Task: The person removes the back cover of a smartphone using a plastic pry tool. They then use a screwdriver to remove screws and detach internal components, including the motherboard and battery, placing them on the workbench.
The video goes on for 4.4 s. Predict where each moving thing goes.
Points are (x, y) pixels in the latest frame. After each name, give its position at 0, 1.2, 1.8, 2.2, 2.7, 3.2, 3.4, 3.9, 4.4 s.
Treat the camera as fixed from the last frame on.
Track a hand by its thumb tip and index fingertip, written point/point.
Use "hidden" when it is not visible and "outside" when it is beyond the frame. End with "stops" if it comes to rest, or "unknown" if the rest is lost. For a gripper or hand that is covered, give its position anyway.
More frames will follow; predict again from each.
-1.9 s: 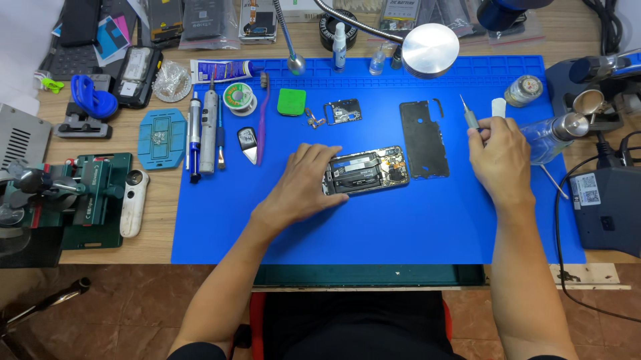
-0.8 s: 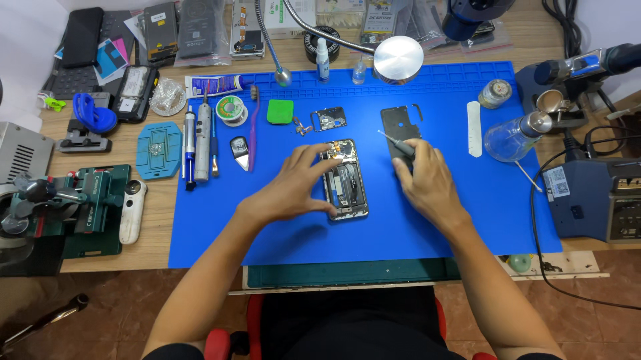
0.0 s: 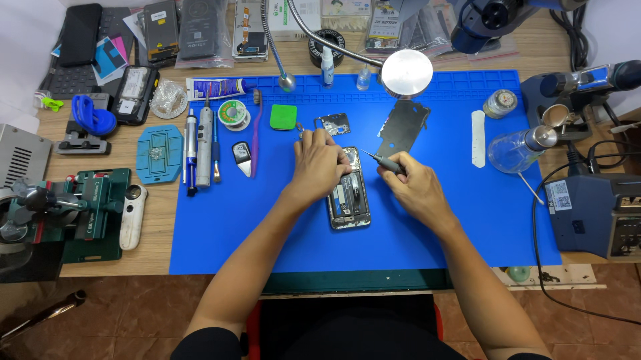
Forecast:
gray precision screwdriver: (388, 164) (382, 167) (373, 130) (355, 132) (351, 129) (367, 128) (362, 162) (367, 158) (413, 167)
left hand: (350, 170)/(343, 169) (349, 169)/(342, 170) (343, 165)/(345, 162) (343, 169)/(343, 167) (344, 170)/(342, 167) (339, 168)/(346, 169) (329, 168)/(339, 170) (330, 174)/(347, 160) (344, 230)/(366, 173)
right hand: (382, 177)/(384, 172) (380, 180)/(381, 175) (363, 138)/(364, 157) (347, 141)/(359, 159) (347, 136)/(356, 154) (360, 139)/(365, 144) (355, 171)/(348, 160) (361, 173)/(365, 161) (411, 175)/(412, 159)

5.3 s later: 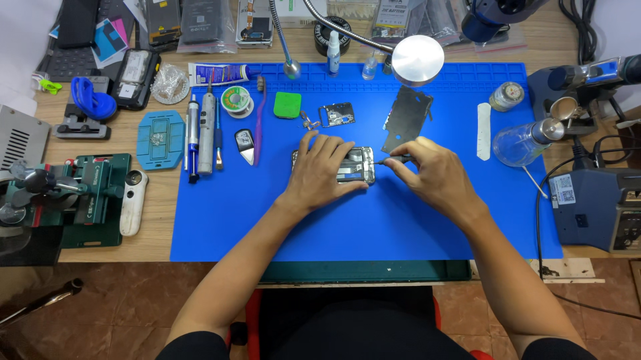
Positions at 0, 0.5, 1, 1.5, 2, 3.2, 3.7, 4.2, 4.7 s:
gray precision screwdriver: (398, 160) (378, 157) (377, 155) (376, 153) (394, 151) hidden (392, 142) (392, 142) hidden
left hand: (368, 188)/(352, 144) (371, 185)/(352, 149) (366, 174)/(357, 156) (366, 165)/(359, 159) (356, 143)/(351, 145) (366, 154)/(364, 150) (365, 153)/(369, 149) (328, 124)/(333, 122) (315, 124)/(316, 124)
right hand: (388, 164)/(391, 155) (380, 163)/(381, 156) (371, 159)/(363, 145) (368, 163)/(382, 140) (388, 148)/(394, 145) (378, 149)/(385, 136) (388, 147)/(390, 138) (388, 143)/(391, 138) (376, 137)/(378, 140)

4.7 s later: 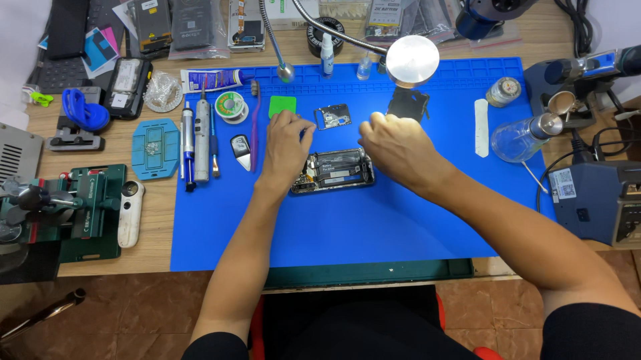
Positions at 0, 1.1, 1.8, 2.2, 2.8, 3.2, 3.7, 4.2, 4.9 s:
gray precision screwdriver: hidden (392, 143) (401, 142) (397, 146) (393, 141) (390, 139) (386, 135) (400, 161) (392, 173)
left hand: (312, 127)/(313, 127) (354, 136)/(354, 138) (370, 150)/(362, 148) (337, 129)/(334, 129) (338, 135)/(342, 130) (357, 156)/(358, 146) (364, 151)/(362, 148) (362, 151)/(357, 149) (362, 151)/(357, 150)
right hand: (374, 139)/(376, 142) (389, 145)/(392, 134) (397, 144)/(401, 135) (390, 148)/(393, 138) (356, 148)/(353, 136) (368, 140)/(375, 130) (384, 141)/(389, 131) (391, 163)/(391, 155) (384, 176)/(389, 171)

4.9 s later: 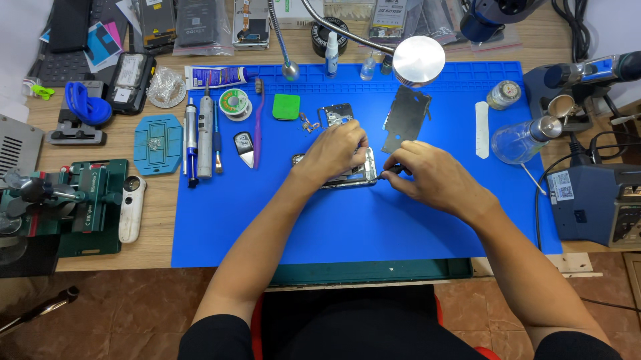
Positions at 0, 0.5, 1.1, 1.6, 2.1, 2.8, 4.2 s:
gray precision screwdriver: (394, 171) hidden hidden hidden hidden hidden (394, 155)
left hand: (363, 150)/(358, 149) (363, 188)/(362, 180) (368, 177)/(359, 179) (367, 184)/(361, 177) (364, 183)/(358, 175) (362, 185)/(354, 176) (370, 180)/(362, 179)
right hand: (385, 175)/(390, 169) (375, 174)/(395, 176) (380, 171)/(384, 169) (375, 173)/(384, 169) (376, 172)/(391, 169) (377, 172)/(385, 168) (392, 161)/(401, 151)

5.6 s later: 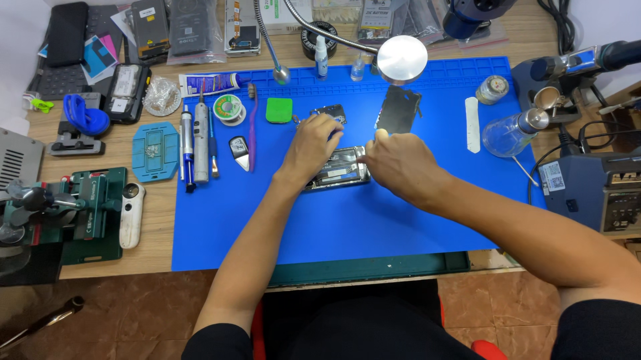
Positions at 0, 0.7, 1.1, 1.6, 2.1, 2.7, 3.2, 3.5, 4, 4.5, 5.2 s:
gray precision screwdriver: hidden hidden hidden hidden hidden (389, 139) (403, 160) stops
left hand: (341, 133)/(342, 130) (354, 150)/(357, 147) (354, 152)/(356, 149) (348, 148)/(355, 143) (318, 130)/(333, 124) (354, 154)/(356, 147) (364, 164)/(362, 164) (361, 167)/(362, 161) (362, 164)/(361, 162) (364, 161)/(363, 159) (339, 130)/(338, 134)
right hand: (388, 156)/(384, 160) (369, 159)/(372, 153) (381, 149)/(387, 150) (379, 152)/(386, 148) (381, 159)/(381, 148) (389, 146)/(393, 134) (394, 163)/(396, 153) (394, 168)/(396, 159) stops

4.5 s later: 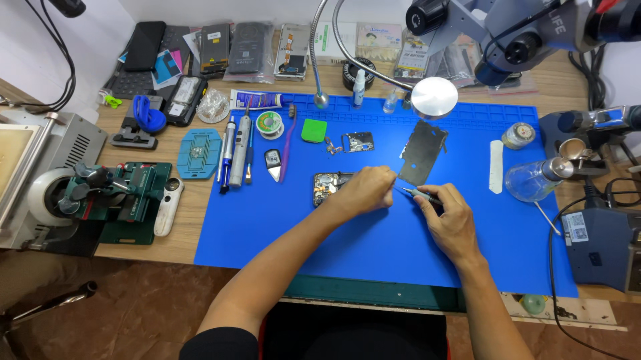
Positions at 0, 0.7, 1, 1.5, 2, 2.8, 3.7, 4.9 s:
gray precision screwdriver: (421, 195) (423, 194) (424, 193) (423, 193) (426, 196) (410, 172) (404, 170) (400, 169)
left hand: (387, 188)/(387, 186) (367, 156)/(365, 160) (380, 171)/(378, 170) stops
right hand: (415, 197)/(418, 189) (417, 195)/(421, 189) (417, 196)/(420, 188) (418, 196)/(421, 188) (419, 195)/(420, 187) (405, 174)/(409, 168) (398, 172)/(404, 167) (398, 171)/(404, 167)

